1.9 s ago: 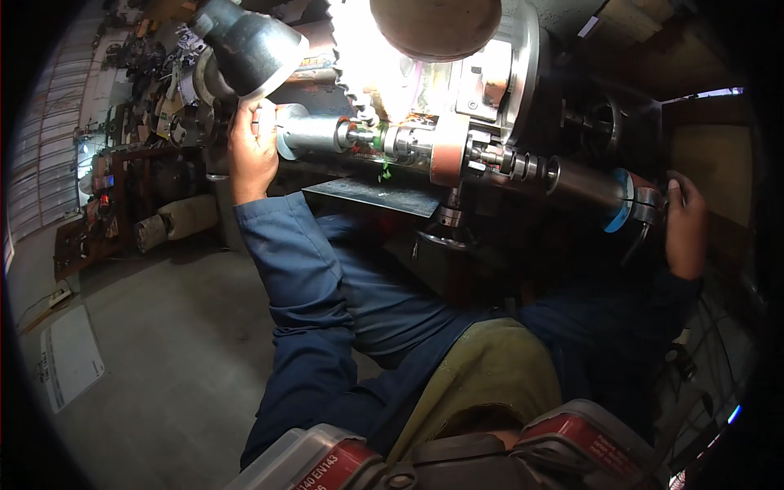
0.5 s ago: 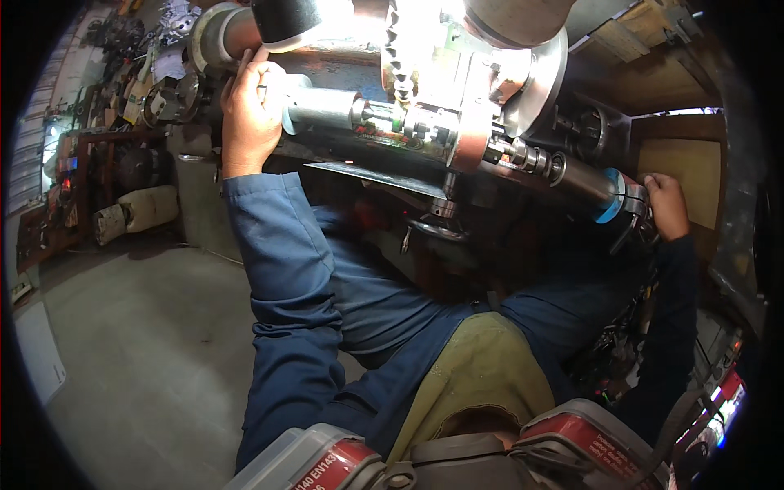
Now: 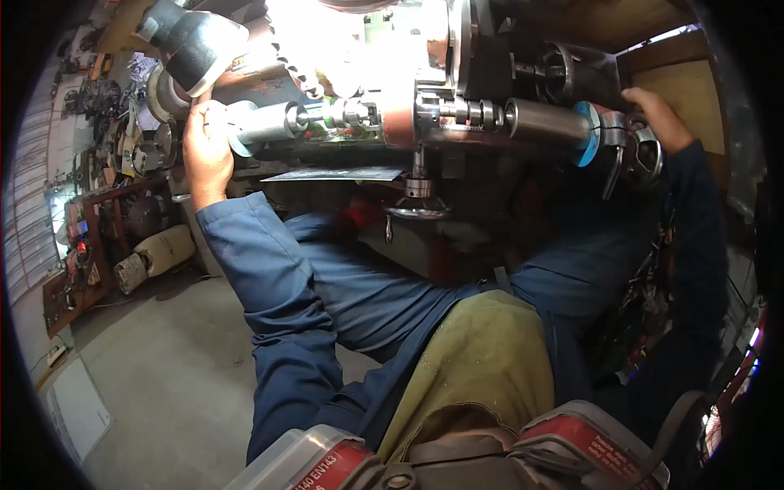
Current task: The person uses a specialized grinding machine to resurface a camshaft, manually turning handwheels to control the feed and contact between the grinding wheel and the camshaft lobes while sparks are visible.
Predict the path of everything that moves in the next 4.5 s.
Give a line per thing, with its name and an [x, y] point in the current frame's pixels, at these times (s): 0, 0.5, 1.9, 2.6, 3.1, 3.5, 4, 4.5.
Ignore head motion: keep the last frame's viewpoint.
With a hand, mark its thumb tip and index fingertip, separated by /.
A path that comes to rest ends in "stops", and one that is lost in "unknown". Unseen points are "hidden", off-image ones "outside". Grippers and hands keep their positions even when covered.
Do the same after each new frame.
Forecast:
spoked steel handwheel: [647, 154] [640, 142] [635, 141] [635, 136] [638, 139] [645, 141] [655, 143] [654, 139]
camshaft with orange collar: [399, 115] [399, 116] [401, 115] [402, 115] [409, 116] [421, 111] [432, 105] [418, 109]
left hand: [215, 107]/[222, 107] [215, 108]/[214, 88] [219, 112]/[220, 96] [221, 114]/[224, 103] [224, 111]/[225, 102] [237, 108]/[213, 79] [218, 106]/[201, 80] [219, 113]/[193, 88]
right hand: [634, 103]/[624, 97] [654, 124]/[653, 110] [641, 105]/[637, 101] [647, 110]/[640, 102] [646, 108]/[637, 104] [640, 104]/[633, 107] [655, 110]/[647, 106] [665, 139]/[661, 124]

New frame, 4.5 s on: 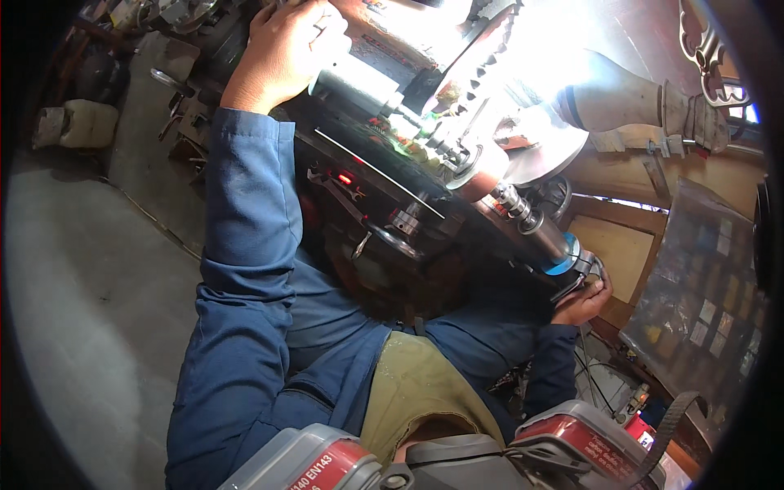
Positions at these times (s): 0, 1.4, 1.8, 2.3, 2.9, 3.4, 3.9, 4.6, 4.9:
left hand: [324, 29]/outside [339, 32]/[340, 19] stops
right hand: [602, 278]/[602, 267] [601, 254]/[597, 251] [599, 281]/[611, 270] [596, 255]/[592, 250] [603, 278]/[606, 267] [603, 262]/[601, 253] [592, 254]/[585, 250] [606, 270]/[605, 261] [594, 255]/[590, 251]

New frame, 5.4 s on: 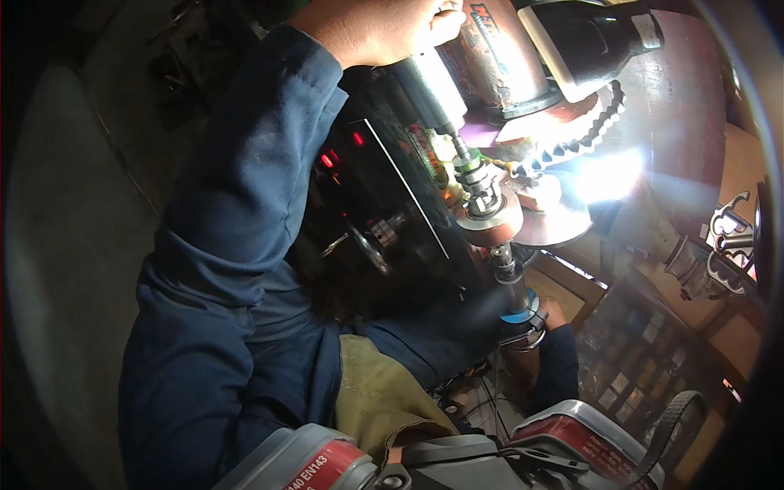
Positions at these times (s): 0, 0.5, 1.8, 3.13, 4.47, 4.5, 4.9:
spoked steel handwheel: [529, 336] [535, 327] [537, 328] [533, 327] [527, 320] stops
left hand: [444, 16]/[444, 2] [440, 14]/[440, 0] [441, 13]/outside [440, 15]/[435, 5] outside outside outside
right hand: [528, 306]/[526, 304] [546, 317]/[542, 310] [544, 313]/[538, 309] [540, 332]/[561, 342] [543, 315]/[542, 305] [542, 313]/[541, 303] [542, 322]/[544, 311]

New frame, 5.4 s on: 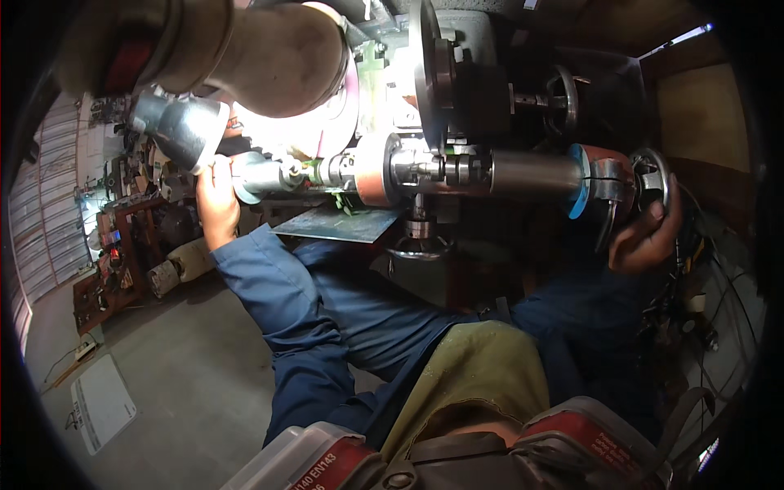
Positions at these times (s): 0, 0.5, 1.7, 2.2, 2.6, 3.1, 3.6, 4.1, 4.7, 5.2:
right hand: [661, 204]/[672, 176] [666, 192]/[666, 163] [666, 196]/[668, 170] [660, 166]/[656, 146] [663, 177]/[661, 155] [665, 186]/[663, 162] [658, 164]/[652, 148] [656, 155]/[651, 145] [665, 209]/[668, 181] [624, 208]/[657, 244]

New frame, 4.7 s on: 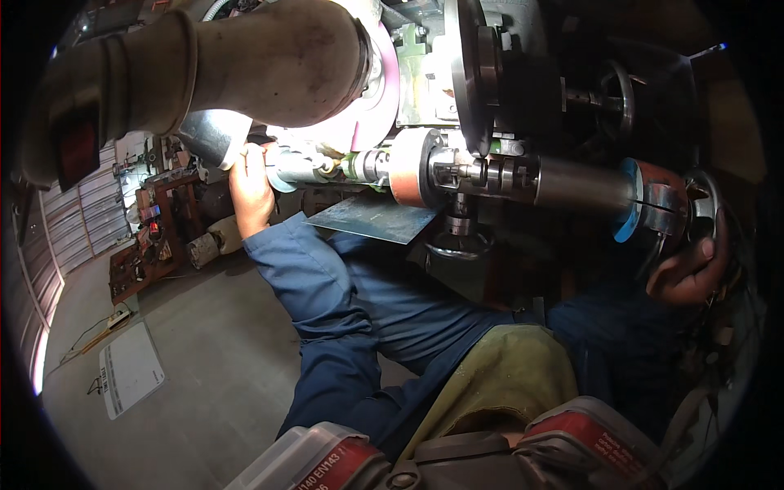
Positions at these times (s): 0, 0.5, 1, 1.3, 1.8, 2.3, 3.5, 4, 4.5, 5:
spoked steel handwheel: [703, 218] [703, 230] [701, 207] [695, 198] [685, 184] [701, 212] [689, 189] [695, 207] stops
chrome feed handwheel with crank: [459, 245] [459, 245] [459, 245] [459, 245] [459, 245] [459, 245] [464, 237] [460, 229] [466, 220] [463, 230]
camshaft with orange collar: [416, 168] [419, 164] [415, 168] [417, 165] [416, 156] [425, 163] [418, 130] [419, 148] [430, 137] [442, 129]
left hand: [255, 148]/[265, 148] [260, 140]/[271, 140] [256, 143]/[266, 145] [257, 146]/[265, 146] [260, 139]/[259, 140] [270, 132]/[258, 113] [483, 240]/[450, 199] [442, 224]/[455, 194] [427, 213]/[454, 190] [436, 224]/[445, 197]
right hand: [711, 243]/[719, 210] [671, 232]/[697, 280] [712, 199]/[714, 168] [700, 151]/[701, 145] [683, 103]/[703, 107] [711, 217]/[722, 183] [704, 146]/[704, 126] [710, 209]/[720, 181] [694, 236]/[719, 210] [701, 222]/[722, 197]

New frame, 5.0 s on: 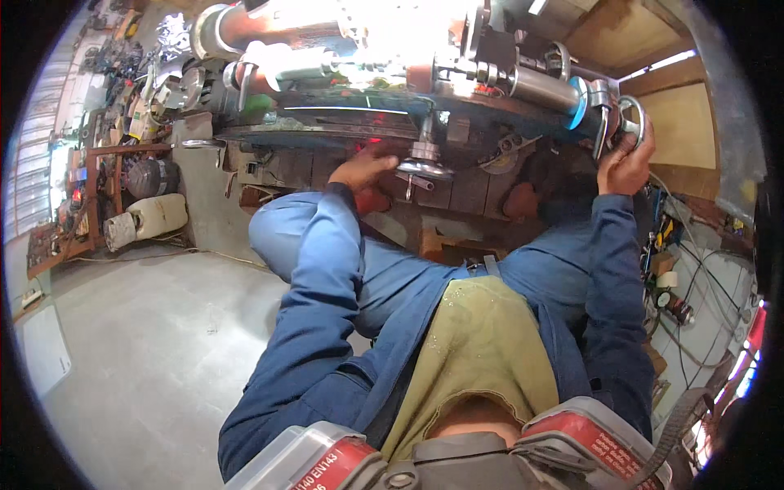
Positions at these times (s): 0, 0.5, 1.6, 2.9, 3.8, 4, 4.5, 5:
spoked steel handwheel: [628, 126] [628, 121] [643, 125] [640, 134] [632, 132] [637, 130] [642, 129] [650, 142]
camshaft with orange collar: [421, 71] [425, 70] [435, 73] [434, 75] [422, 76] [425, 75] [443, 74] [463, 68]
left hand: [396, 164]/[401, 150] [264, 42]/[262, 34] [271, 37]/[263, 32] [264, 45]/[253, 22] [263, 49]/[258, 28] [266, 46]/[260, 25] [269, 47]/[252, 24] [276, 42]/[269, 35]
right hand: [632, 131]/[645, 118] [634, 100]/[631, 90] [648, 108]/[652, 108] [602, 128]/[608, 113] [621, 151]/[636, 138] [636, 139]/[648, 135] [637, 95]/[636, 105] [617, 82]/[620, 102]

